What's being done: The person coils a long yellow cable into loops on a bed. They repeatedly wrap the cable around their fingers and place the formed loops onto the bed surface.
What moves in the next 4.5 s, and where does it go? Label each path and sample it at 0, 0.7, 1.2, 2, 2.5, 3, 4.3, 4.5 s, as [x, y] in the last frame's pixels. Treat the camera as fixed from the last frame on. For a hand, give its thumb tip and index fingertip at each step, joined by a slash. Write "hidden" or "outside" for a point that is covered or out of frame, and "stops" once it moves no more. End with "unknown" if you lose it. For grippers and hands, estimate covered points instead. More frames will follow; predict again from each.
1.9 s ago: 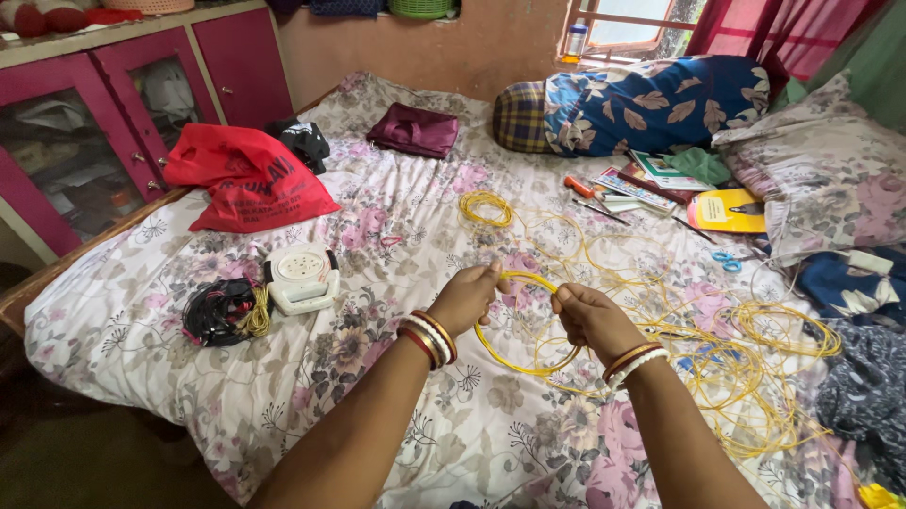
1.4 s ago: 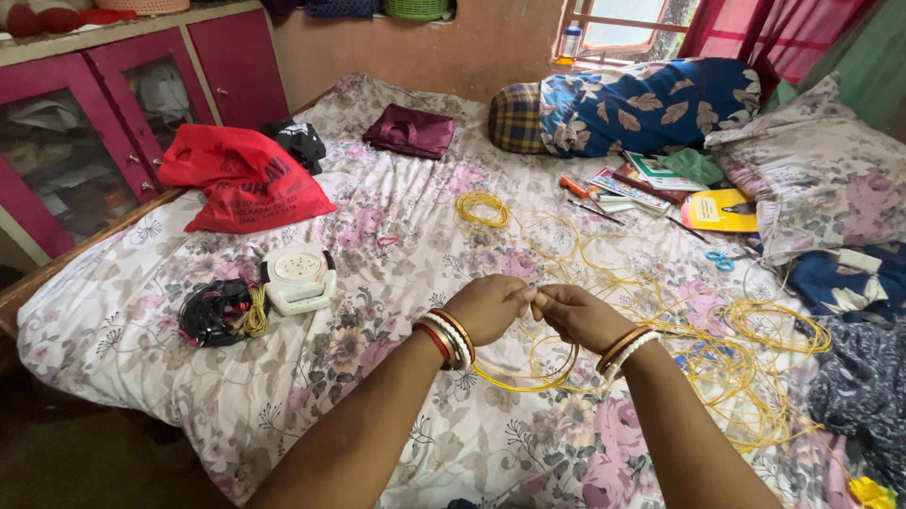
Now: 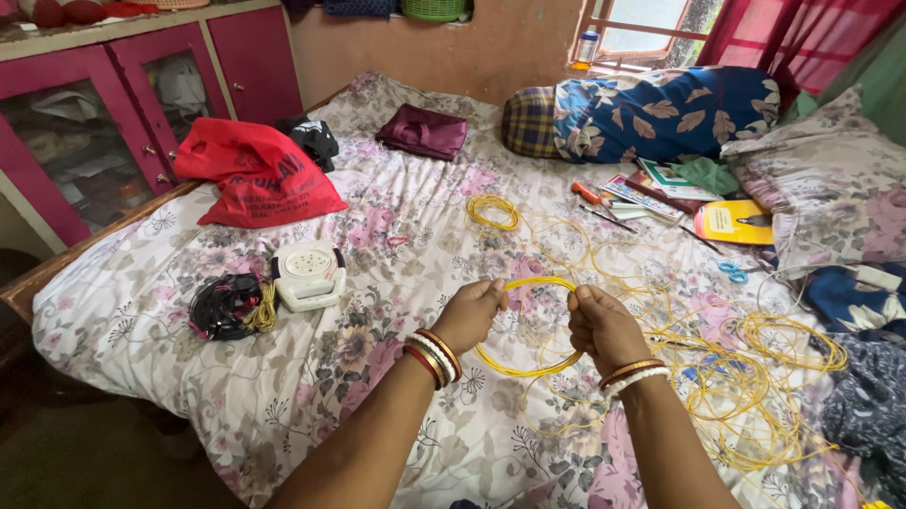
long yellow cable coil: [531, 327] [527, 358] [523, 350] [532, 362] [525, 371] [525, 332] [532, 348] [527, 330]
left hand: [500, 282]/[502, 310] [542, 305]/[540, 323] [526, 290]/[521, 311] [529, 310]/[528, 323] [531, 314]/[525, 335] [492, 273]/[499, 292] [513, 292]/[516, 308] [497, 277]/[501, 296]
right hand: [581, 287]/[576, 308] [547, 306]/[545, 327] [567, 299]/[544, 308] [550, 312]/[547, 335] [535, 317]/[531, 339] [561, 300]/[551, 319] [544, 299]/[541, 320] [556, 294]/[545, 315]

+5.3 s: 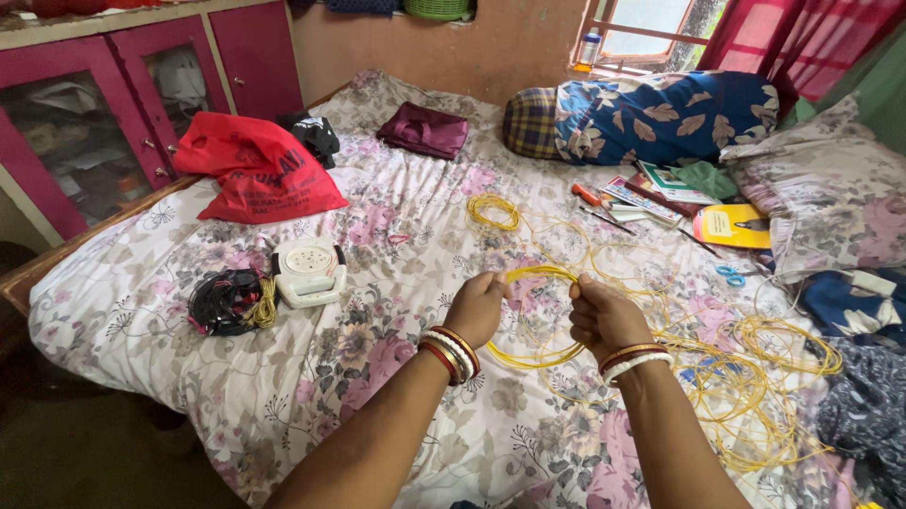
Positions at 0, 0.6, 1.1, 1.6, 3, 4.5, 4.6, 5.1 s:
long yellow cable coil: [537, 317] [531, 349] [520, 329] [527, 324] [526, 334] [530, 353] [528, 347] [530, 328]
left hand: [504, 273]/[507, 297] [536, 291]/[521, 319] [506, 267]/[501, 295] [510, 271]/[505, 302] [509, 275]/[506, 297] [530, 298]/[517, 320] [524, 291]/[515, 310] [511, 274]/[505, 299]
right hand: [584, 277]/[580, 297] [554, 293]/[551, 318] [563, 304]/[554, 321] [580, 289]/[567, 310] [570, 309]/[562, 328] [557, 309]/[553, 333] [563, 307]/[557, 332] [586, 286]/[562, 315]

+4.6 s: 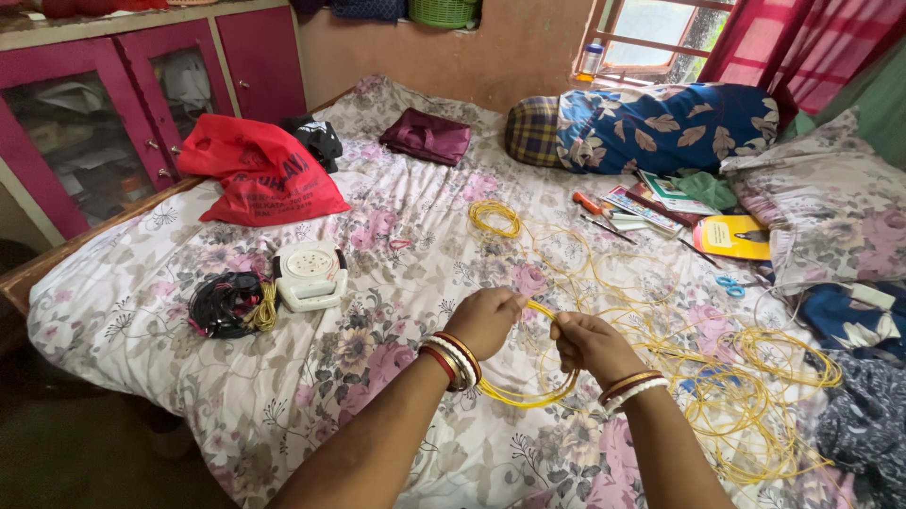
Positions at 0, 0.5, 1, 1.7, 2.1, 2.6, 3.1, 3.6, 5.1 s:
long yellow cable coil: [527, 353] [529, 334] [531, 343] [525, 368] [516, 355] [521, 360] [514, 380] [511, 358] [495, 352]
left hand: [524, 298]/[514, 317] [511, 281]/[504, 306] [517, 295]/[507, 319] [547, 314]/[534, 327] [526, 296]/[519, 309] [524, 300]/[518, 316] [533, 322]/[522, 338] [513, 301]/[507, 310] [462, 303]/[469, 322]
right hand: [562, 315]/[556, 339] [585, 294]/[561, 322] [576, 304]/[572, 326] [551, 313]/[548, 339] [555, 317]/[546, 343] [555, 321]/[552, 343] [536, 333]/[540, 354] [545, 334]/[544, 358] [554, 335]/[566, 323]

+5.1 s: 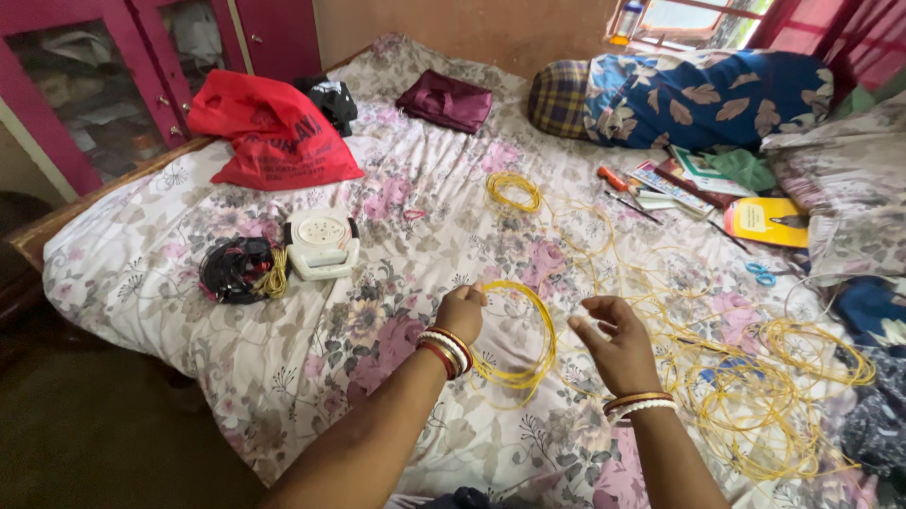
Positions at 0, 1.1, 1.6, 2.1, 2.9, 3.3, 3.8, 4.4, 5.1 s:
long yellow cable coil: [510, 335] [493, 341] [484, 351] [483, 351] [482, 349] [484, 350] [487, 348] [539, 318] [595, 278]
left hand: [478, 283]/[484, 303] [458, 313]/[467, 330] [452, 320]/[461, 337] [451, 320]/[460, 335] [451, 322]/[458, 336] [450, 321]/[457, 335] [451, 319]/[458, 334] [503, 274]/[503, 296] [531, 236]/[539, 265]
right hand: [573, 322]/[586, 310] [531, 351]/[536, 347] [520, 338]/[528, 343] [515, 358]/[522, 362] [513, 350]/[518, 352] [515, 334]/[509, 334] [514, 343]/[503, 339] [588, 303]/[579, 319] [646, 294]/[616, 293]

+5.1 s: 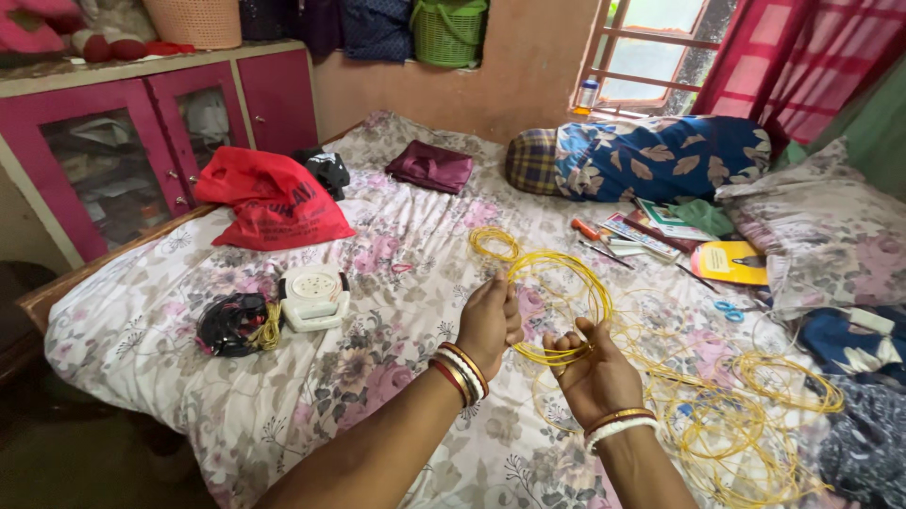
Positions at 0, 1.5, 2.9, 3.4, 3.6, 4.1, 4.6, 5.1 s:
long yellow cable coil: [559, 307] [550, 319] [527, 316] [529, 328] [524, 341] [515, 363] [515, 319] [523, 320]
left hand: [498, 271]/[507, 297] [506, 269]/[503, 300] [518, 256]/[506, 281] [521, 274]/[499, 291] [524, 286]/[496, 303] [518, 312]/[494, 325] [523, 273]/[504, 297] [521, 262]/[515, 288]
right hand: [607, 320]/[580, 321] [607, 303]/[597, 324] [583, 294]/[560, 313] [582, 291]/[564, 316] [570, 309]/[560, 331] [560, 319]/[559, 334] [574, 307]/[560, 303] [571, 316]/[553, 326]

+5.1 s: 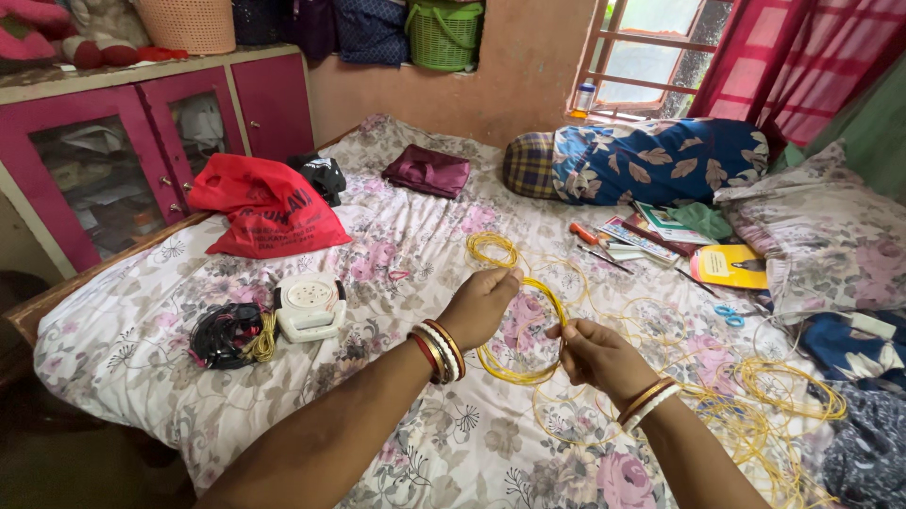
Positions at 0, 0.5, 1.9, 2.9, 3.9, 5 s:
long yellow cable coil: [521, 331] [539, 334] [542, 331] [534, 369] [533, 366] [532, 377]
left hand: [519, 273]/[512, 299] [513, 275]/[505, 300] [530, 272]/[519, 302] [550, 317]/[542, 337] [541, 306]/[526, 329] [525, 312]/[520, 343]
right hand: [569, 327]/[551, 338] [588, 312]/[578, 327] [592, 298]/[591, 320] [552, 316]/[555, 341] [564, 316]/[566, 340] [552, 333]/[553, 354]

